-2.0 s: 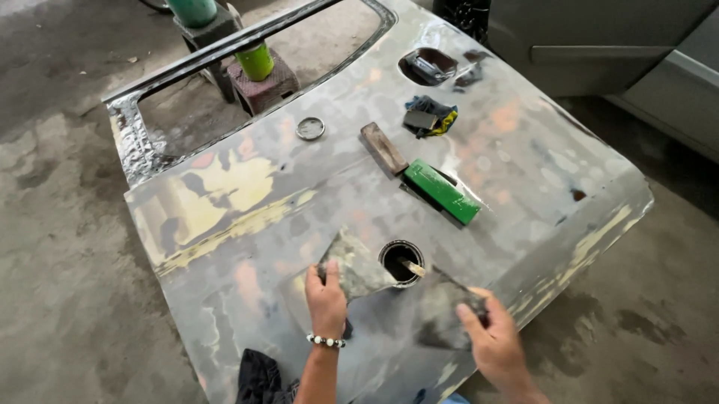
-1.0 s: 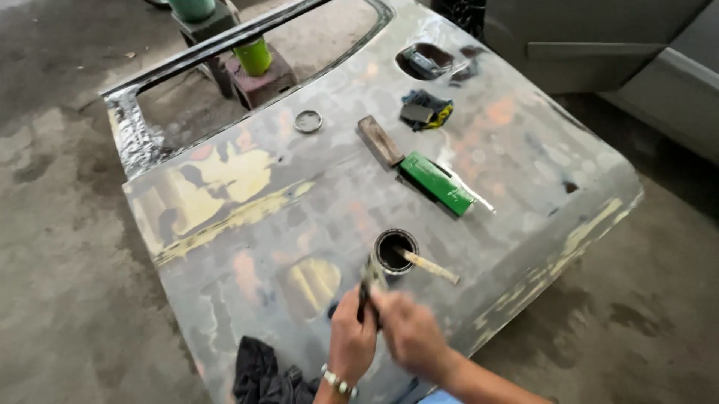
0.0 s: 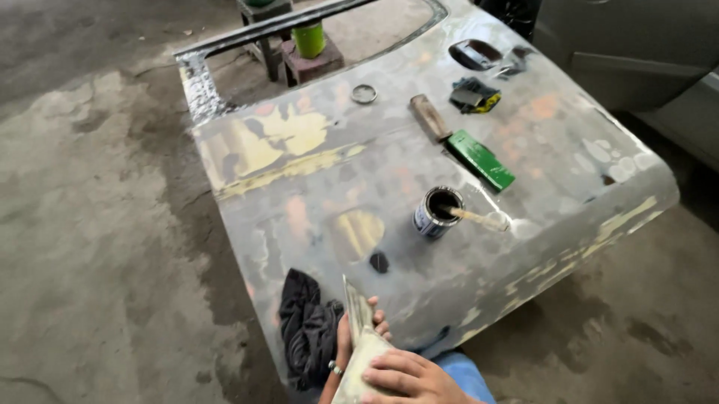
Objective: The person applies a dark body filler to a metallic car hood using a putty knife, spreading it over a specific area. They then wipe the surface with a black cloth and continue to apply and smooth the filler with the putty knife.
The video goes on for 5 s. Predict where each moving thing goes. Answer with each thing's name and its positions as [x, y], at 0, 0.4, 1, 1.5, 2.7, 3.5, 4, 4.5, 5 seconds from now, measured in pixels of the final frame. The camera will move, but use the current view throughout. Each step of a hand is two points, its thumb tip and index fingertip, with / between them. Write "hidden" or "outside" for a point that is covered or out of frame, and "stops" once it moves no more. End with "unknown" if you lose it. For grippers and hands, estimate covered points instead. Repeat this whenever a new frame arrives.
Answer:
metal putty spreader: [356, 305] [363, 318] [357, 336] [351, 329] [322, 292] [340, 313] [344, 308] stops
metal putty spreader: [362, 365] [356, 346] [392, 297] [376, 306] [347, 336] [357, 358] [360, 353] [356, 355] [356, 346]
left hand: [358, 304]/[373, 298] [372, 328]/[390, 334] [335, 314]/[342, 315] [324, 308]/[325, 307] [314, 303]/[317, 280] [323, 309]/[347, 289] [318, 303]/[349, 288] [330, 307]/[350, 290] [339, 318]/[357, 299]
right hand: [393, 397]/[374, 386] [382, 364]/[360, 350] [406, 312]/[388, 293] [396, 335]/[373, 319] [348, 342]/[331, 317] [367, 355]/[347, 322] [373, 357]/[353, 323] [374, 359]/[353, 328] [375, 365]/[354, 332]

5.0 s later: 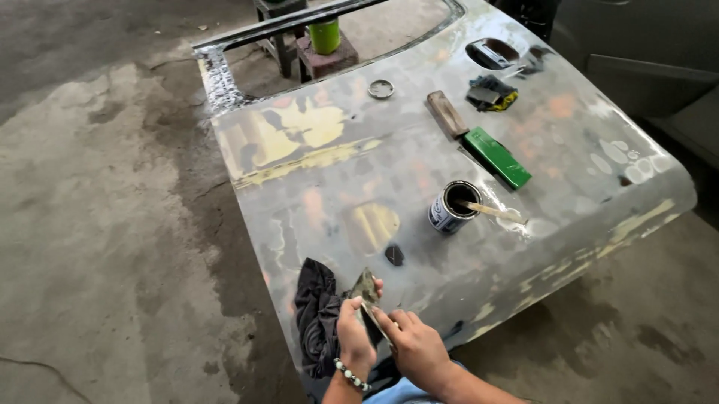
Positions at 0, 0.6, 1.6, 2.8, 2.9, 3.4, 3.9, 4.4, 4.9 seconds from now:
metal putty spreader: [364, 292] [370, 297] [369, 283] [366, 279] [368, 283] [376, 293] [378, 296] [369, 284] [372, 284]
metal putty spreader: [375, 325] [378, 326] [389, 297] [384, 291] [387, 294] [398, 290] [397, 293] [390, 298] [389, 310]
left hand: [357, 299]/[374, 282] [363, 304]/[378, 285] [374, 291]/[379, 272] [369, 288]/[378, 268] [370, 288]/[380, 269] [368, 286]/[383, 267] [370, 290]/[386, 271] [367, 290]/[374, 269] [368, 293]/[379, 273]
right hand: [394, 343]/[374, 311] [401, 349]/[382, 318] [403, 301]/[388, 280] [399, 295]/[380, 272] [400, 295]/[381, 272] [421, 302]/[394, 278] [414, 300]/[391, 276] [407, 308]/[382, 288] [404, 303]/[379, 281]

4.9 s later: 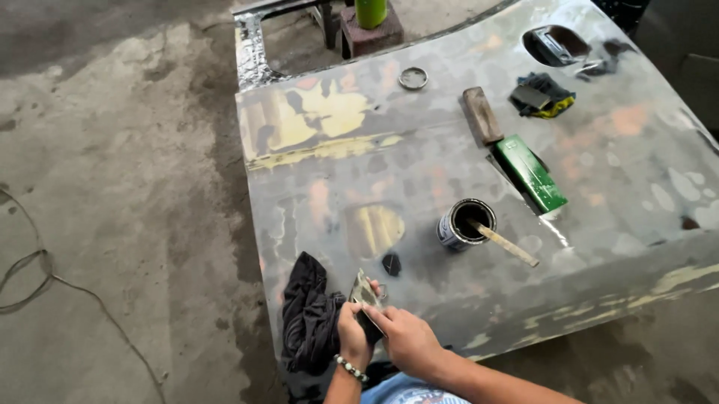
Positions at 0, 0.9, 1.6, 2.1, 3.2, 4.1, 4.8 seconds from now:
metal putty spreader: [362, 292] [358, 291] [347, 302] [341, 341] [333, 317] [344, 287] [285, 295]
metal putty spreader: [370, 325] [366, 324] [395, 312] [351, 305] [324, 278] [328, 254] [256, 264]
black cloth: [310, 314] [310, 314] [310, 314] [310, 314] [359, 282] [366, 252] [308, 344]
left hand: [356, 301]/[372, 282] [357, 309]/[366, 285] [329, 299]/[323, 291] [324, 320]/[330, 320] [302, 311]/[309, 311] [317, 283]/[322, 282] [253, 294]/[261, 290]
right hand: [387, 321]/[366, 293] [381, 321]/[361, 292] [393, 299]/[397, 295] [366, 313]/[356, 317] [369, 321]/[370, 304] [365, 265]/[360, 248] [324, 312]/[311, 292]

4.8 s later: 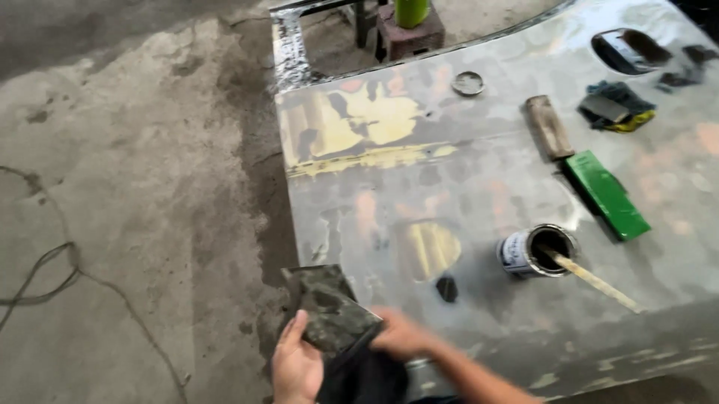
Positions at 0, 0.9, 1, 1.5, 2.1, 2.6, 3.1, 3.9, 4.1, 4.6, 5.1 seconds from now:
metal putty spreader: [334, 314] [347, 325] [337, 312] [311, 317] [311, 332] [376, 341] [384, 345] [445, 341] [446, 349] [412, 355] [366, 376]
metal putty spreader: [303, 278] [315, 294] [303, 284] [275, 290] [275, 303] [362, 302] [372, 305] [446, 298] [444, 304] [421, 313] [385, 337]
black cloth: [365, 376] [454, 161] [383, 173] [451, 151] [363, 366] outside [521, 351] [479, 391] [586, 349] [481, 383] outside
left hand: [299, 312]/[308, 307] [310, 325]/[316, 321] [303, 315]/[309, 306] [274, 324]/[286, 325] [272, 336]/[288, 322] [341, 335]/[360, 326] [354, 336]/[373, 327] [414, 317]/[430, 318] [414, 324]/[431, 324] [392, 327]/[401, 330] [353, 343]/[358, 345]
right hand: [373, 333]/[357, 309] [433, 185]/[448, 166] [378, 208]/[382, 186] [453, 160]/[470, 149] [391, 354]/[371, 350] outside/[422, 391] [490, 366]/[501, 335] [447, 393]/[459, 364] [547, 352]/[576, 336] [451, 386]/[481, 377] outside/[396, 393]

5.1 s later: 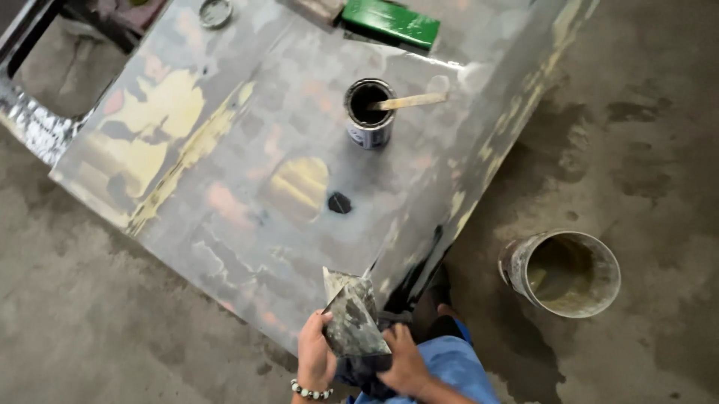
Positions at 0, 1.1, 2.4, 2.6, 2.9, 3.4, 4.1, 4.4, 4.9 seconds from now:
metal putty spreader: [355, 325] [316, 344] [348, 351] [348, 350] [357, 352] [379, 324] [360, 311] [386, 278] [384, 261]
metal putty spreader: [346, 286] [294, 304] [331, 306] [329, 307] [340, 308] [365, 280] [336, 283] [364, 251] [362, 227]
black cloth: [371, 365] [392, 284] [419, 185] [387, 308] [413, 239] [404, 238] [391, 238] [337, 157] [327, 61]
left hand: [325, 313]/[331, 311] [282, 337]/[294, 322] [315, 341]/[323, 332] [315, 345]/[324, 332] [326, 342]/[334, 333] [351, 315]/[359, 312] [332, 311]/[342, 298] [358, 283]/[362, 274] [360, 264]/[359, 266]
right hand: [382, 344]/[393, 313] [401, 284]/[416, 257] [418, 218]/[425, 196] [353, 320]/[357, 313] [424, 246]/[429, 232] [375, 345]/[388, 319] [394, 238]/[388, 215] [342, 150]/[345, 122] [372, 219]/[361, 225]

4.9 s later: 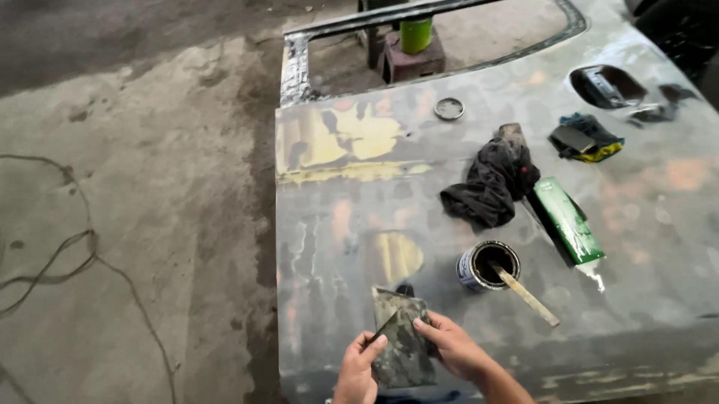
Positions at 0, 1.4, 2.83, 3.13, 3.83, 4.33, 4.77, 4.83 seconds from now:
metal putty spreader: [395, 353] [352, 318] hidden [368, 342] [340, 349] [324, 382] outside outside
metal putty spreader: [404, 314] [377, 360] hidden [417, 337] [334, 381] [323, 386] outside outside
left hand: [378, 336]/[376, 337] [367, 314]/[357, 300] unknown
right hand: [417, 318]/[405, 312] [378, 357]/[371, 333] unknown

